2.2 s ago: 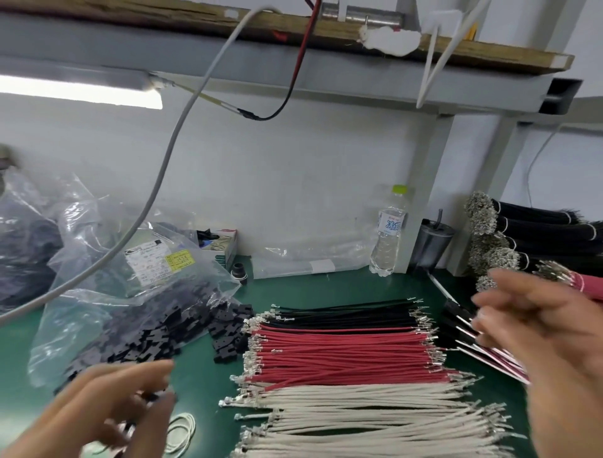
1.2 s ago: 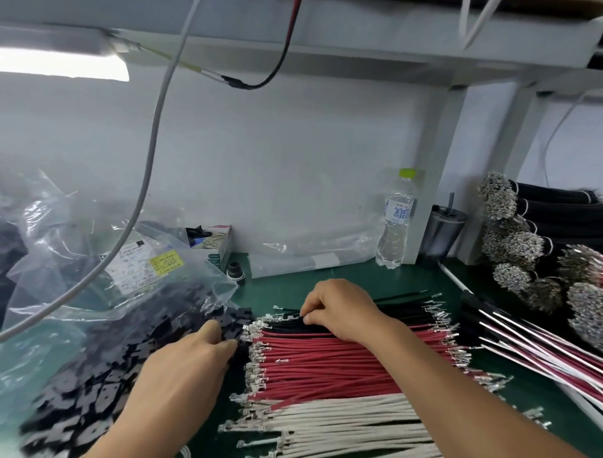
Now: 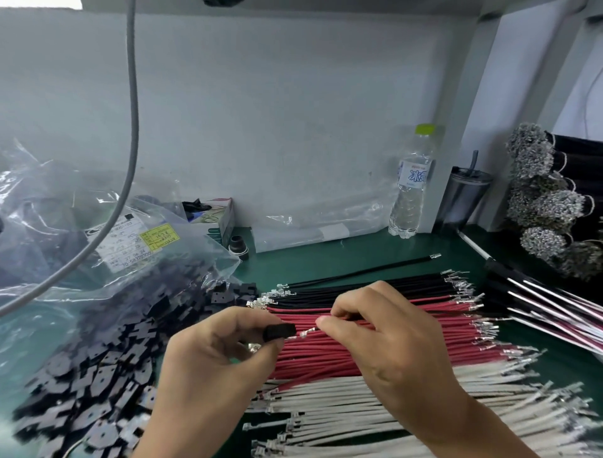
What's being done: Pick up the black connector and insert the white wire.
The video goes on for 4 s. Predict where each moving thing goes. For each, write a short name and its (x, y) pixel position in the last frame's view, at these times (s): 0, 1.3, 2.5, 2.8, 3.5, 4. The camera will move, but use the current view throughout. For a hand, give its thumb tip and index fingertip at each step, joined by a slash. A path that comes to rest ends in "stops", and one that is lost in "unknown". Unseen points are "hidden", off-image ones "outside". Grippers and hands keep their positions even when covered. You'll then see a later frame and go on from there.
black plastic connector: (279, 331) (291, 347) (263, 320) (255, 315) (275, 321) (280, 328)
black wire with metal terminals: (405, 320) (421, 337) (390, 320) (413, 320) (338, 311) (323, 316)
left hand: (283, 349)/(287, 327) (304, 370)/(295, 340) (273, 333)/(268, 308) (264, 325)/(257, 301) (264, 324)/(275, 317) (275, 326)/(279, 319)
right hand: (344, 306)/(329, 307) (317, 333)/(307, 329) (305, 369)/(311, 375) (327, 327)/(314, 319) (331, 322)/(319, 311) (324, 326)/(315, 314)

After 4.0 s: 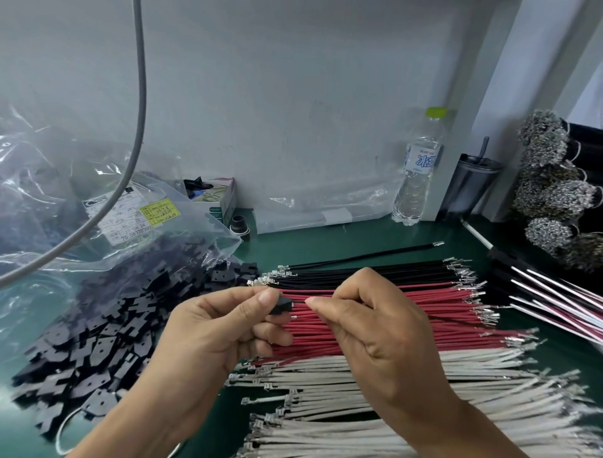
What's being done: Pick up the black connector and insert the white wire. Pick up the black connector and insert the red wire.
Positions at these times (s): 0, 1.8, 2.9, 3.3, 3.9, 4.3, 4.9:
black plastic connector: (282, 305) (269, 306) (273, 308) (279, 312) (277, 322) (263, 294) (480, 198)
black wire with metal terminals: (325, 295) (389, 317) (313, 295) hidden hidden hidden hidden
red wire with metal terminals: (410, 312) (388, 297) hidden hidden hidden (364, 303) (573, 230)
white wire with metal terminals: hidden hidden (420, 338) (431, 335) (427, 347) (417, 321) (580, 232)
left hand: (277, 302)/(280, 297) (280, 316)/(281, 292) (285, 327)/(285, 301) (290, 330)/(288, 305) (288, 339)/(288, 315) (267, 316)/(270, 290) (239, 330)/(244, 309)

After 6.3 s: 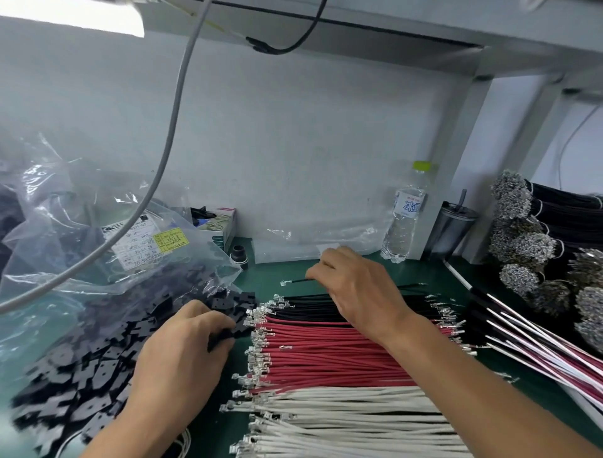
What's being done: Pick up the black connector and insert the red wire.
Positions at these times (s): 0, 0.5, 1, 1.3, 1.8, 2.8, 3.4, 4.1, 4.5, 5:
black plastic connector: (219, 338) (263, 322) (272, 338) (270, 340) (276, 352) (260, 325) (276, 326) (276, 329) (274, 337) (277, 341)
black wire with metal terminals: (353, 280) (386, 326) (381, 332) (382, 340) (407, 354) (374, 325) (372, 323) (362, 310) (381, 329) (408, 356)
red wire with metal terminals: hidden hidden hidden hidden hidden (378, 352) (393, 333) (413, 344) (414, 352) (408, 354)
left hand: (233, 343)/(235, 323) (262, 334)/(278, 300) (282, 350)/(286, 340) (281, 354)/(286, 338) (287, 364)/(294, 351) (264, 336)/(269, 316) (270, 336)/(277, 320) (267, 332)/(275, 322) (262, 338)/(272, 329) (286, 354)/(290, 330)
right hand: (334, 278)/(313, 276) (344, 318)/(339, 315) (330, 323)/(327, 321) (328, 331)/(321, 328) (313, 340)/(308, 339) (308, 351)/(308, 354) (325, 328)/(315, 315) (336, 321)/(317, 311) (329, 324)/(310, 319) (313, 338)/(310, 337)

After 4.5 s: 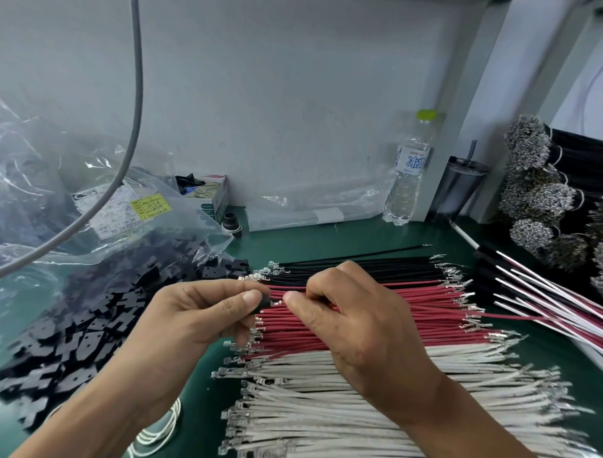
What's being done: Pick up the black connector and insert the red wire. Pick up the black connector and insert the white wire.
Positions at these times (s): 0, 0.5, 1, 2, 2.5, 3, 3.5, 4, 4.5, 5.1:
black plastic connector: (263, 302) (265, 305) (264, 309) (254, 297) (255, 300) (263, 310) (264, 315) (266, 320) (225, 262) (485, 240)
black wire with metal terminals: (379, 288) (408, 315) (395, 316) (360, 312) hidden hidden hidden hidden hidden hidden
red wire with metal terminals: (415, 311) (408, 313) (399, 316) hidden hidden hidden hidden hidden (334, 288) (572, 266)
white wire with metal terminals: hidden hidden hidden (397, 323) (399, 328) (408, 332) (407, 333) (410, 337) (353, 291) (576, 265)
left hand: (249, 303)/(262, 294) (275, 319)/(279, 294) (278, 320)/(282, 306) (264, 313)/(266, 288) (267, 318)/(271, 289) (272, 328)/(280, 306) (276, 329)/(284, 309) (280, 332)/(286, 316) (218, 269)/(224, 244) (205, 318)/(211, 306)
right hand: (320, 285)/(302, 282) (304, 301)/(302, 301) (302, 317)/(311, 318) (318, 303)/(311, 308) (313, 301)/(305, 305) (312, 308)/(305, 313) (309, 306)/(304, 317) (301, 306)/(305, 319) (324, 279)/(319, 271) (586, 278)/(567, 267)

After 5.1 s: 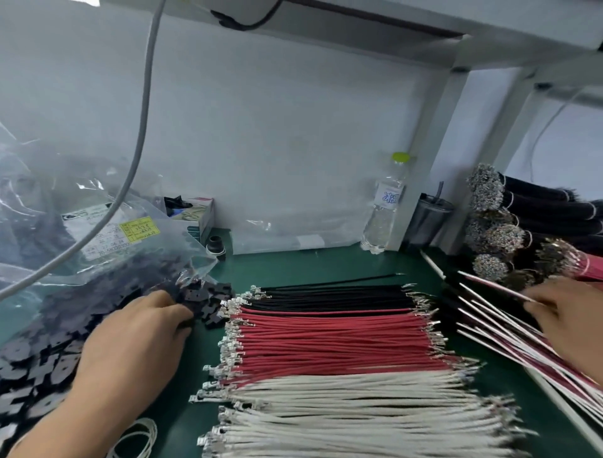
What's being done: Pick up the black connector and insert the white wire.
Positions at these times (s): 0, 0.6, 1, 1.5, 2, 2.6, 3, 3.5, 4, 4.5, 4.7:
black plastic connector: hidden (180, 306) (194, 310) (204, 311) (229, 323) (247, 334) (247, 338) (249, 337) (223, 314) (219, 310) (219, 310)
black wire with metal terminals: hidden hidden hidden (336, 302) (361, 305) (380, 341) (372, 350) (375, 346) (346, 314) (339, 314) (338, 313)
left hand: (186, 341)/(192, 329) (186, 319)/(190, 305) (200, 323)/(207, 304) (208, 326)/(216, 305) (242, 334)/(249, 319) (259, 346)/(263, 333) (257, 350)/(262, 336) (256, 347)/(263, 332) (232, 322)/(231, 306) (230, 317)/(226, 295) (230, 316)/(226, 297)
right hand: (535, 310)/(518, 300) (308, 301)/(297, 298) (279, 295)/(277, 295) (278, 299)/(277, 299) (295, 290)/(286, 290) (284, 323)/(281, 322) (278, 331)/(276, 326) (281, 321)/(284, 323) (265, 367)/(268, 359) (253, 375)/(261, 365) (260, 361)/(269, 366)

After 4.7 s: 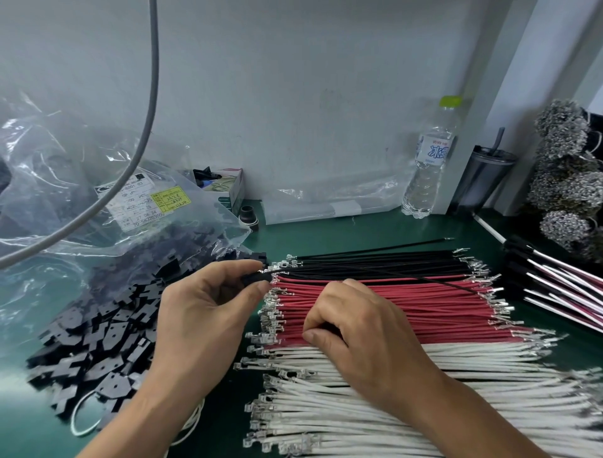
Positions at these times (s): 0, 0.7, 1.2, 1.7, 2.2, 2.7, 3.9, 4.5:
black plastic connector: (255, 278) (267, 269) (268, 276) (270, 279) (268, 288) (278, 293) (281, 294) (284, 294)
black wire with metal terminals: (386, 280) (375, 268) (374, 266) (377, 267) (398, 284) (398, 287) (404, 305) (400, 320)
red wire with metal terminals: hidden (394, 284) (397, 286) (401, 287) (408, 297) (408, 304) (403, 289) hidden
left hand: (268, 284)/(262, 265) (260, 276)/(262, 261) (255, 270)/(271, 271) (263, 269)/(275, 274) (269, 278)/(276, 288) (275, 276)/(283, 290) (294, 305)/(292, 293) (294, 311)/(291, 289)
right hand: (302, 330)/(311, 336) (333, 278)/(323, 270) (335, 277)/(324, 271) (337, 280)/(327, 272) (332, 291)/(320, 287) (331, 291)/(321, 283) (304, 403)/(312, 382) (356, 308)/(339, 314)

